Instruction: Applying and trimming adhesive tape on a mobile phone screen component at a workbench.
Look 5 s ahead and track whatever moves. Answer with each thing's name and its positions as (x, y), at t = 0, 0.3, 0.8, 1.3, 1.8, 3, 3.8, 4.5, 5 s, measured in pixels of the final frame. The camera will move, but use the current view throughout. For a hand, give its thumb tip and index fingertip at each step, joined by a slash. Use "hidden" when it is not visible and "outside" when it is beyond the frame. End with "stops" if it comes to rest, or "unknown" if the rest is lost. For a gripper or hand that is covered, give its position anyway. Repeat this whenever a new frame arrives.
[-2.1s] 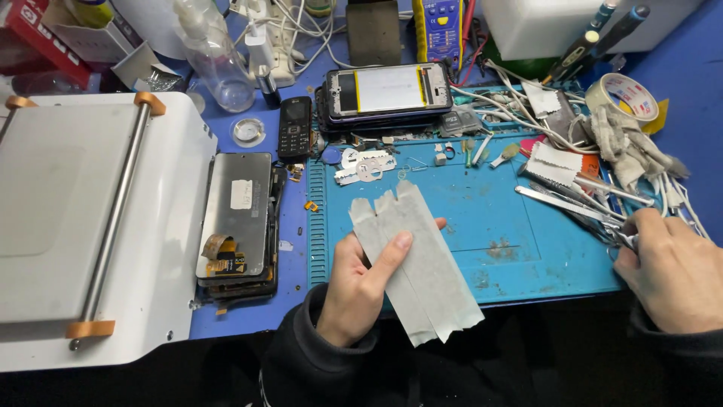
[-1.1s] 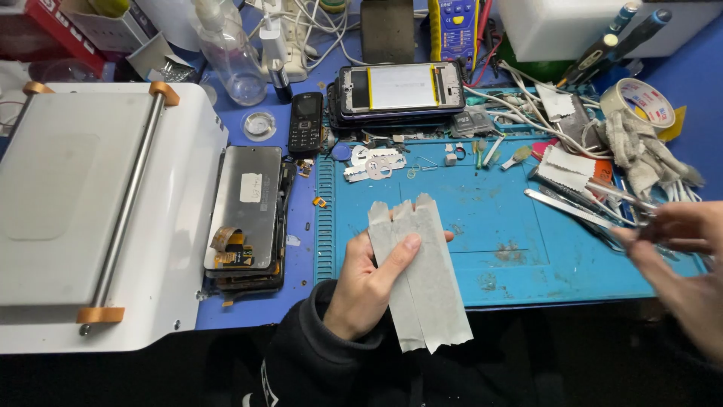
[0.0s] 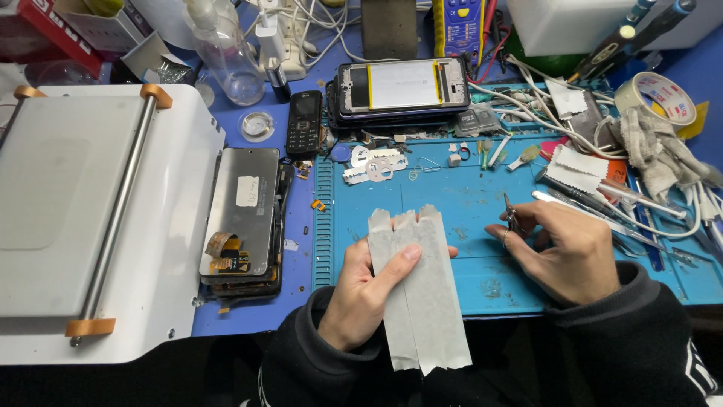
screen panel covered in white masking tape: (419, 292) (418, 293) (410, 293) (409, 298) (413, 302) stops
small metal scissors: (512, 216) (511, 218) (514, 222) (488, 263) (470, 262) stops
left hand: (412, 248)/(436, 235) (410, 248)/(437, 237) (405, 254)/(434, 241) (409, 263)/(436, 256) (415, 268)/(441, 266) (415, 269)/(441, 267) (411, 269)/(435, 259) (413, 273)/(433, 242) (412, 271)/(432, 241)
right hand: (496, 233)/(509, 214) (495, 235)/(509, 215) (497, 239)/(512, 225) (491, 299)/(494, 273) (473, 297)/(479, 266) (464, 297)/(476, 260) (472, 295)/(483, 255) (473, 303)/(478, 258) (474, 302)/(479, 259)

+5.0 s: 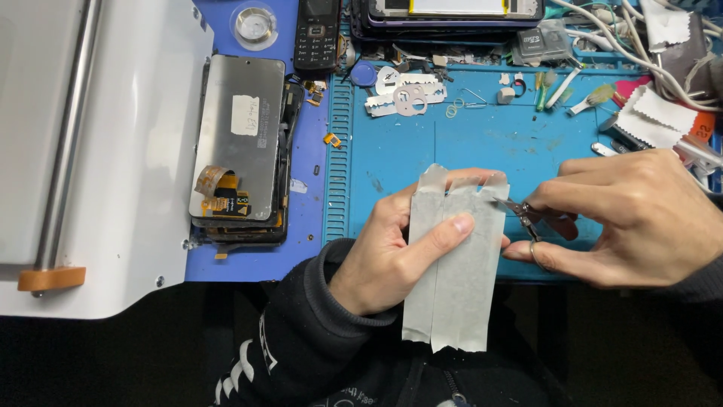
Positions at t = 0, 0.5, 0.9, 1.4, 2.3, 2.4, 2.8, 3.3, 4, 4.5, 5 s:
left hand: (466, 222)/(492, 184) (467, 220)/(494, 182) (467, 226)/(496, 185) (468, 227)/(496, 183) (460, 220)/(489, 195) (462, 221)/(490, 191) (470, 228)/(497, 183) (467, 231)/(493, 218) (469, 229)/(496, 206) stops
right hand: (517, 257)/(533, 207) (525, 256)/(536, 216) (519, 260)/(536, 213) (520, 256)/(534, 207) (521, 261)/(542, 212) (520, 263)/(539, 215) (516, 262)/(534, 213) (525, 262)/(533, 215) (536, 264)/(537, 224) (531, 266)/(535, 230) (541, 266)/(537, 235)

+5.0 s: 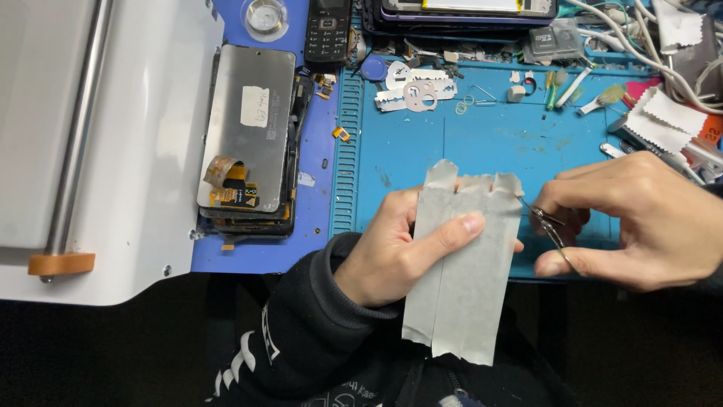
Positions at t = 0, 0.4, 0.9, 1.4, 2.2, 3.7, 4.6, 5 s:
small metal scissors: (541, 217) (542, 218) (530, 209) (549, 219) (550, 217) (557, 213) (545, 220) (537, 219)
left hand: (476, 224)/(504, 206) (464, 214)/(498, 187) (474, 223)/(503, 192) (478, 228)/(507, 216) (479, 228)/(509, 220) (483, 224)/(514, 215) (481, 233)/(509, 223) (480, 235)/(508, 227)
right hand: (548, 268)/(545, 236) (545, 266)/(554, 231) (527, 260)/(540, 223) (567, 263)/(578, 243) (564, 270)/(582, 240) (572, 261)/(567, 215) (559, 268)/(558, 223) (554, 263)/(553, 218)

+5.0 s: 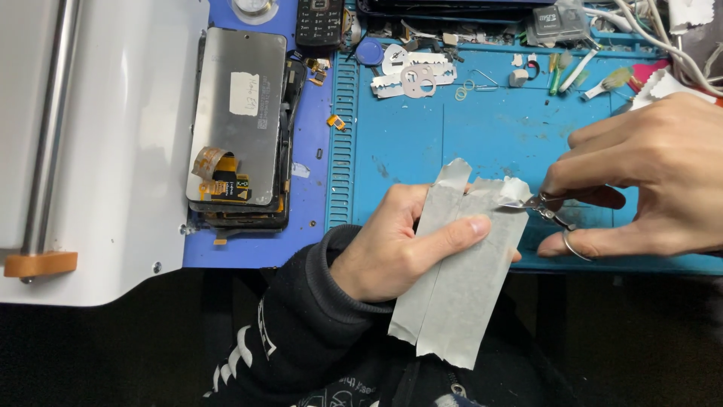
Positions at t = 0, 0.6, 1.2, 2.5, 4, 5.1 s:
small metal scissors: (539, 205) (550, 198) (550, 208) (538, 200) (526, 192) (541, 203)
left hand: (481, 224)/(510, 215) (482, 222)/(514, 190) (485, 228)/(518, 189) (482, 225)/(512, 186) (481, 223)/(506, 161) (501, 241)/(524, 186)
right hand: (555, 251)/(555, 204) (569, 241)/(562, 203) (572, 257)/(571, 216) (563, 250)/(553, 206) (545, 248)/(535, 201) (572, 255)/(568, 214)

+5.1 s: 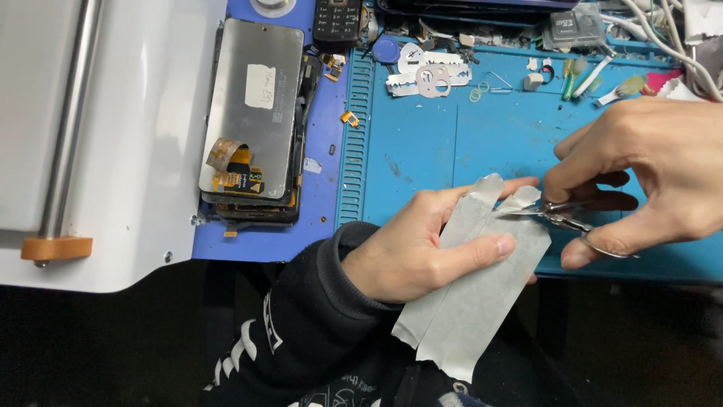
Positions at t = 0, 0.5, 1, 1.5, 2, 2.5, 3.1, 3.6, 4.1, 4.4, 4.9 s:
screen panel covered in white masking tape: (471, 282) (473, 276) (496, 273) (502, 279) (489, 258) (494, 265) stops
small metal scissors: (547, 210) (558, 208) (603, 194) (587, 173) (614, 187) (593, 229) (572, 228) (567, 225) stops
left hand: (508, 246)/(532, 192) (513, 240)/(522, 222) (505, 234)/(516, 202) (516, 247)/(525, 213) (495, 210)/(512, 193) (499, 226)/(516, 198) (503, 231)/(517, 204) stops
right hand: (576, 263)/(573, 222) (581, 259)/(589, 224) (609, 251)/(609, 218) (548, 217)/(560, 197) (586, 217)/(590, 193) (614, 284)/(592, 250) (593, 283)/(592, 255) (593, 281)/(582, 254) (594, 283)/(578, 254) (599, 272)/(576, 243) (598, 273)/(565, 233)

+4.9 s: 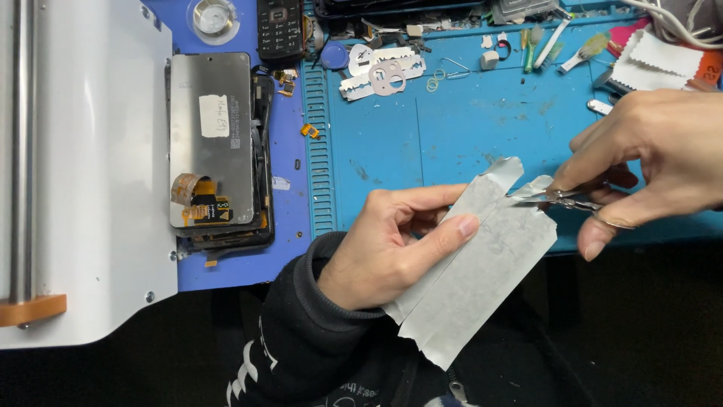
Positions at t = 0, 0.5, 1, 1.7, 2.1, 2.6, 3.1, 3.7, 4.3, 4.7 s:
screen panel covered in white masking tape: (470, 263) (466, 249) (476, 252) (474, 252) (476, 252) (481, 256) (479, 258) (479, 261) stops
small metal scissors: (555, 198) (569, 191) (565, 191) (539, 192) (538, 185) (549, 178) (560, 189) (550, 188) (556, 188) (543, 192)
left hand: (469, 226)/(486, 196) (463, 217)/(474, 176) (478, 227)/(488, 190) (478, 226)/(485, 191) (478, 226)/(484, 195) (482, 230)/(489, 203) (480, 232)/(489, 202) (483, 233)/(494, 195) (482, 235)/(495, 159) (483, 237)/(498, 162)
right hand: (592, 247)/(556, 207) (604, 252)/(570, 212) (599, 245)/(590, 210) (559, 240)/(555, 182) (567, 235)/(565, 179) (589, 217)/(542, 177) (608, 247)/(549, 192) (588, 245)/(555, 194) (600, 248)/(549, 196) (591, 251)/(546, 199)

